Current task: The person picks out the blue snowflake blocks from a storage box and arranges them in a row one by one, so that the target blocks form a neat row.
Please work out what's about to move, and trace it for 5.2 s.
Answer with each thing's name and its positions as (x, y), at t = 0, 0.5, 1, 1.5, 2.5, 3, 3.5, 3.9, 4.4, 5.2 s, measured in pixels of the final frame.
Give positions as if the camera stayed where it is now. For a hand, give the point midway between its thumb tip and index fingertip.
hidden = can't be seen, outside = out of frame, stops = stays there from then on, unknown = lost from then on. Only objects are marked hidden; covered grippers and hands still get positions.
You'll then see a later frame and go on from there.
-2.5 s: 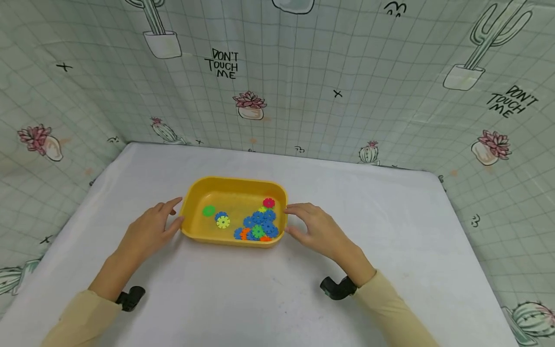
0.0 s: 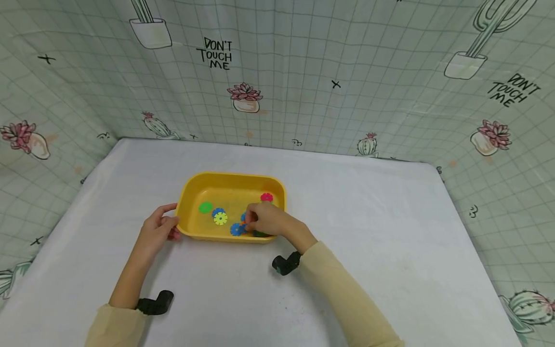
blue snowflake block: (245, 219) (246, 217) (273, 209) (293, 212) stops
right hand: (249, 225) (253, 216) (281, 208) (300, 212) (301, 212) (301, 213) (301, 213) (303, 210) (295, 208) (253, 219)

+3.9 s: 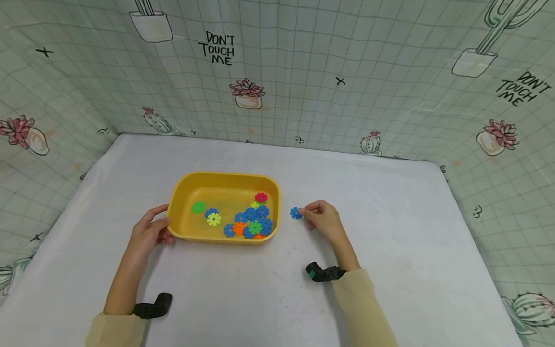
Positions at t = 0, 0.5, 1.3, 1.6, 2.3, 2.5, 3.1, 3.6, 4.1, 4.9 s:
blue snowflake block: (229, 230) (229, 230) (229, 230) (229, 230) (229, 230) (229, 230) (229, 230) (230, 230) (230, 228) (254, 214)
right hand: (304, 209) (297, 207) (254, 218) (243, 219) (230, 224) (231, 226) (234, 230) (233, 228) (234, 225) (261, 212)

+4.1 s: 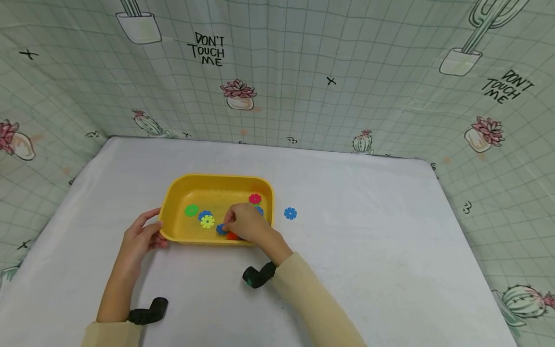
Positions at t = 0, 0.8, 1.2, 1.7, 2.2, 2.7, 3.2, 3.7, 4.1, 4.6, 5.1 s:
blue snowflake block: (222, 229) (245, 215) (273, 210) (299, 210) (306, 213) stops
right hand: (228, 227) (254, 213) (281, 208) (306, 210) (313, 213) (313, 213) (312, 212) (310, 212) (311, 212) (312, 210) (309, 204)

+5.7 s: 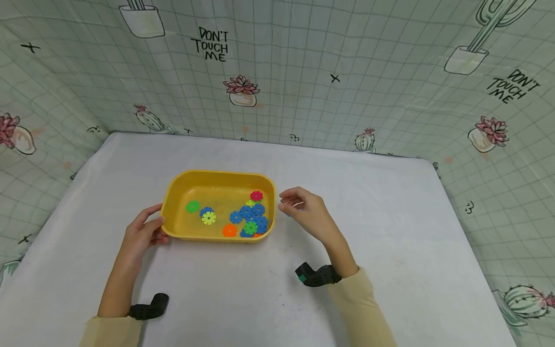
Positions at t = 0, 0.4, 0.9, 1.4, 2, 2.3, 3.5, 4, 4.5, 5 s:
blue snowflake block: (236, 217) (236, 217) (236, 217) (236, 217) (236, 217) (236, 218) (237, 219) (235, 218) (241, 212) (265, 209)
right hand: (282, 201) (257, 210) (240, 212) (237, 214) (238, 216) (238, 217) (240, 215) (241, 214) (250, 208) (274, 206)

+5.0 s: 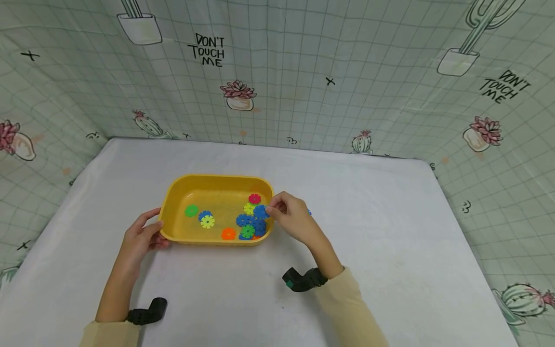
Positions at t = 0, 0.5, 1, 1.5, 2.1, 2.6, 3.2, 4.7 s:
blue snowflake block: (263, 211) (289, 207) (314, 208) (320, 214) (320, 215) (320, 216) (320, 216) hidden
right hand: (271, 208) (298, 206) (323, 207) (327, 213) (328, 213) (327, 214) (327, 214) (280, 201)

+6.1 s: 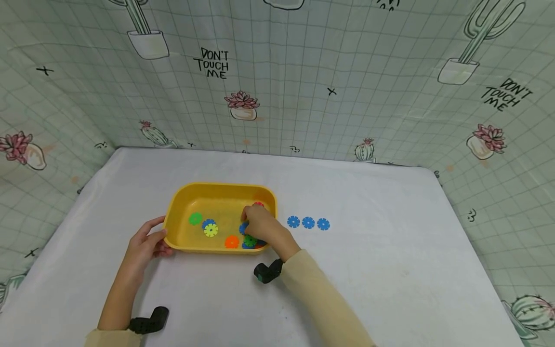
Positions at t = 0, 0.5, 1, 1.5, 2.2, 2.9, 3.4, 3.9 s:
blue snowflake block: (245, 228) (243, 228) (242, 228) (239, 228) (246, 221) (287, 217) (318, 220) (336, 223)
right hand: (246, 225) (245, 228) (244, 226) (241, 226) (254, 219) (296, 216) (324, 219) (342, 223)

